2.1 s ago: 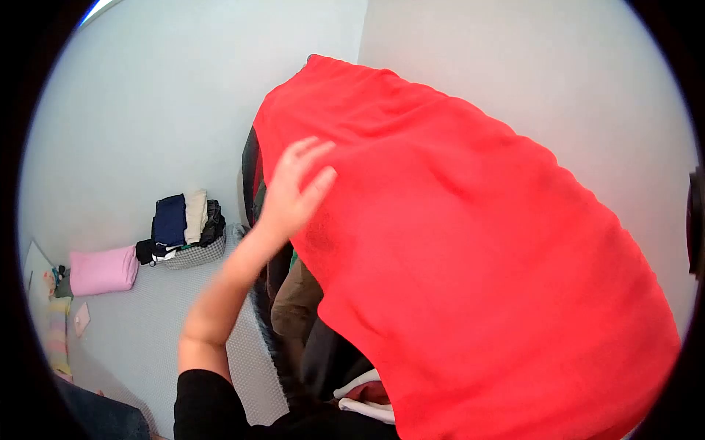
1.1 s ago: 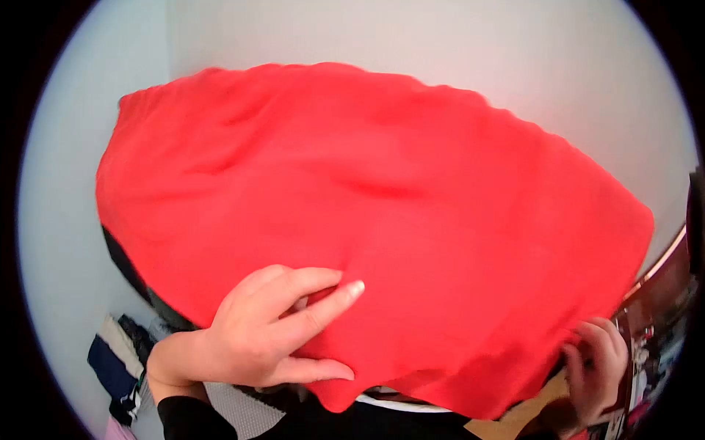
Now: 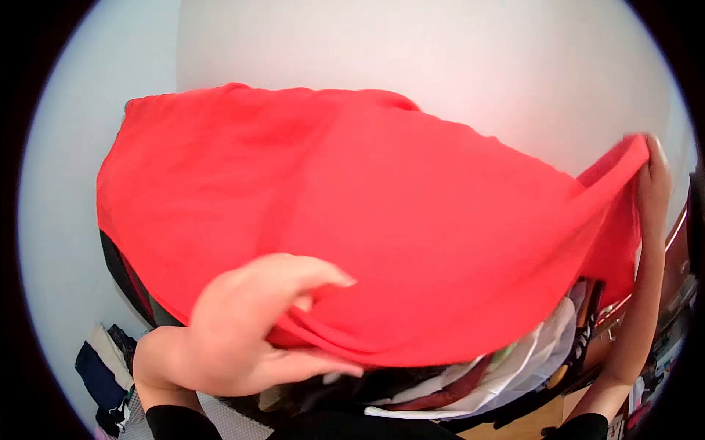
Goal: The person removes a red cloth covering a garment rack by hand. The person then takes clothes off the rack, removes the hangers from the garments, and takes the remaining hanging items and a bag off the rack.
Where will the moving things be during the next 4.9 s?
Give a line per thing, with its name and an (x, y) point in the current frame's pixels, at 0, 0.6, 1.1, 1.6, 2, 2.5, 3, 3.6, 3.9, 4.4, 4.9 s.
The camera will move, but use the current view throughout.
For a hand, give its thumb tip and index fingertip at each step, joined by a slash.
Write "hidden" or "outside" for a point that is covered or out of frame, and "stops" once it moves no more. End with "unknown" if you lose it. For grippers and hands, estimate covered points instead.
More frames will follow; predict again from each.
red fringed cloth: (363, 225) (285, 201) (267, 208) (226, 197) (236, 196) (237, 198) (221, 193) (362, 152) (578, 192) (655, 291) (660, 329)
left hand: (347, 351)/(337, 291) (208, 294)/(221, 222) (194, 288)/(204, 261) (114, 140)/(122, 153) (125, 137)/(124, 145) (129, 134)/(125, 145) (91, 91)/(97, 91) (163, 24)/(194, 9) (236, 140)/(267, 111) (254, 235)/(284, 190) (282, 291)/(309, 252)
right hand: (640, 149)/(635, 135) (229, 275)/(187, 260) (280, 201)/(253, 176) (154, 174)/(135, 158) (166, 169)/(146, 153) (171, 174)/(153, 157) (164, 159)/(154, 146) outside unknown

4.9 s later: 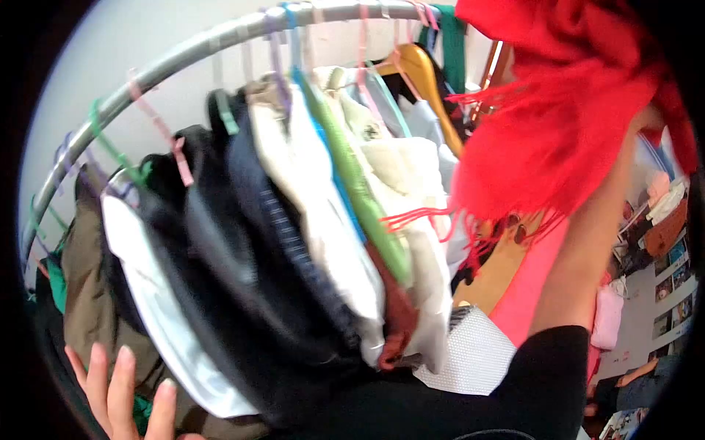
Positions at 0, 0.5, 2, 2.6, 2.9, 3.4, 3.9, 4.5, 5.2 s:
red fringed cloth: (562, 104) (530, 179) hidden hidden hidden hidden hidden hidden hidden
left hand: (202, 433)/(171, 381) (337, 403)/(240, 328) (361, 365)/(358, 320) (245, 415)/(200, 387) (243, 396)/(222, 378) outside outside unknown
right hand: (630, 63)/(634, 52) (544, 167)/(547, 158) (414, 243)/(362, 224) (336, 294)/(270, 331) (315, 288)/(263, 317) outside outside unknown

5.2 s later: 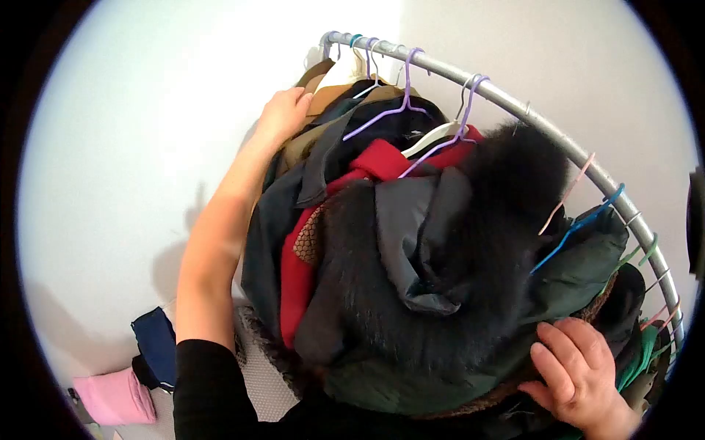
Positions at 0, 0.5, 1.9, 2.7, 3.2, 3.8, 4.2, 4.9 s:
khaki and brown trench coats: (314, 75) (314, 75) (288, 110) (280, 112) (274, 118) (266, 127) (260, 146) (263, 151)
left hand: (310, 93)/(303, 91) (381, 274)/(434, 183) (304, 95)/(298, 86) (301, 69)/(294, 70) (290, 80)/(287, 78) (296, 85)/(294, 80) (308, 100)/(307, 92) (318, 97)/(311, 87)
right hand: (530, 384)/(537, 356) (509, 340)/(499, 288) (398, 284)/(364, 236) (403, 283)/(366, 240) (408, 277)/(373, 243) (405, 275)/(368, 240) (399, 270)/(363, 235) (397, 281)/(363, 235)

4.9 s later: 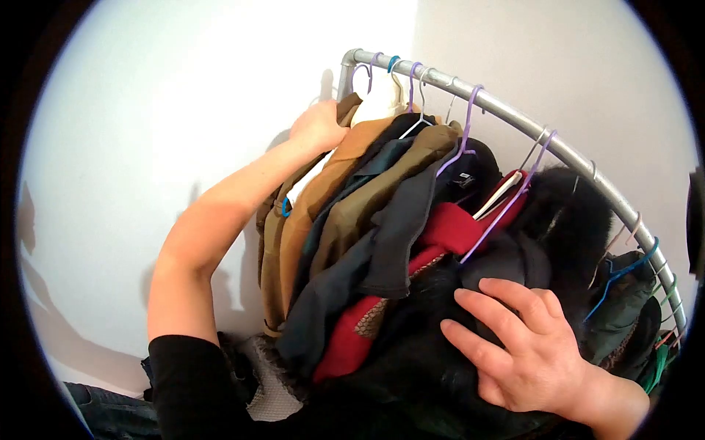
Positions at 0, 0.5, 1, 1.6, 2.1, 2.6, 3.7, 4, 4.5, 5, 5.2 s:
khaki and brown trench coats: (284, 189) (278, 165) (197, 281) (145, 387) (159, 416) (148, 416) outside stops
white jacket: (325, 162) (325, 162) (325, 162) (325, 162) (325, 162) (325, 162) (325, 162) (325, 162) (351, 158) (381, 122) (355, 140)
left hand: (349, 127)/(336, 114) (322, 94)/(309, 80) (158, 175)/(150, 133) unknown
right hand: (483, 361)/(454, 326) (491, 356)/(456, 325) (489, 363)/(460, 329) (476, 320)/(451, 302) (483, 341)/(460, 323) (443, 275)/(427, 258) (483, 296)/(465, 275) (472, 303)/(466, 279) (464, 286)/(467, 264) stops

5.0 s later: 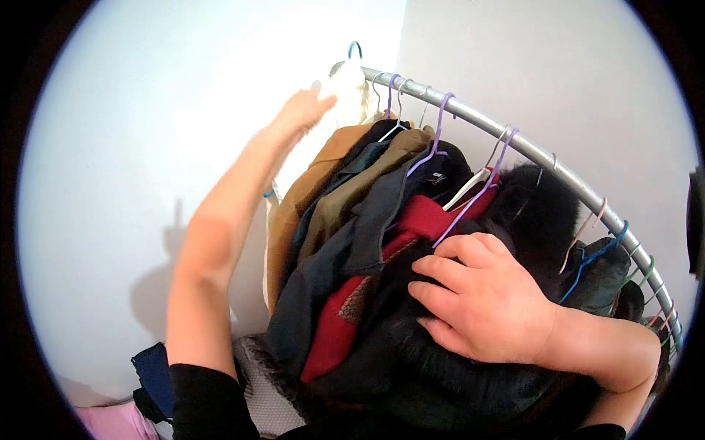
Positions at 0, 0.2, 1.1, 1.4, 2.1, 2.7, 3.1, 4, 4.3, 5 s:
white jacket: (319, 132) (288, 156) (119, 380) hidden outside stops
camel coat: (308, 181) (308, 181) (308, 181) (308, 181) (308, 181) (298, 193) (276, 190) hidden outside outside
right hand: (427, 321)/(432, 293) (428, 322)/(431, 292) (438, 289)/(417, 280) (432, 279)/(411, 278) (410, 321)/(418, 304) (403, 315)/(414, 298) (408, 314)/(417, 295) (413, 298)/(411, 285) (418, 294)/(405, 289) (403, 326)/(415, 307)

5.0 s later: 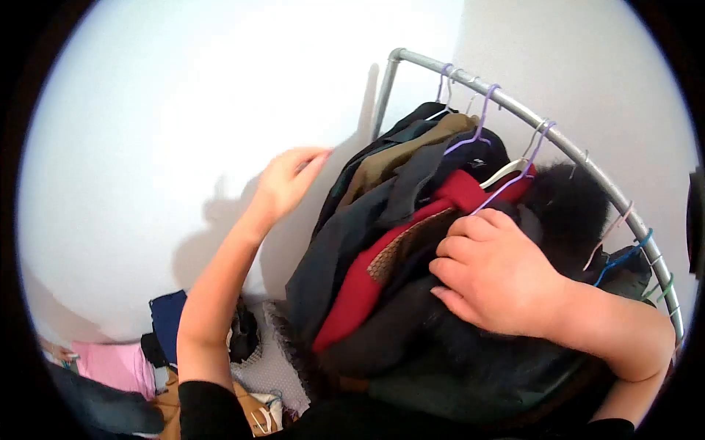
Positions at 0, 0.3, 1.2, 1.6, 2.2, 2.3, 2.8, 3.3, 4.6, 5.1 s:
dark green and black garments: (374, 152) (374, 157) (270, 175) (116, 358) hidden outside (215, 435) stops
olive green jacket: (391, 163) (391, 163) (391, 163) (391, 163) (391, 163) (391, 163) (391, 163) (391, 163) (431, 141) (295, 224)
left hand: (322, 162)/(324, 153) (426, 127)/(413, 118) (253, 62)/(239, 61) unknown
right hand: (440, 288)/(455, 272) (439, 292)/(452, 276) (447, 281)/(458, 266) (451, 261)/(441, 249) (440, 270)/(438, 253) (440, 271)/(438, 252) (450, 283)/(449, 267) (450, 302)/(462, 286) (451, 297)/(464, 285) (453, 291)/(465, 275)

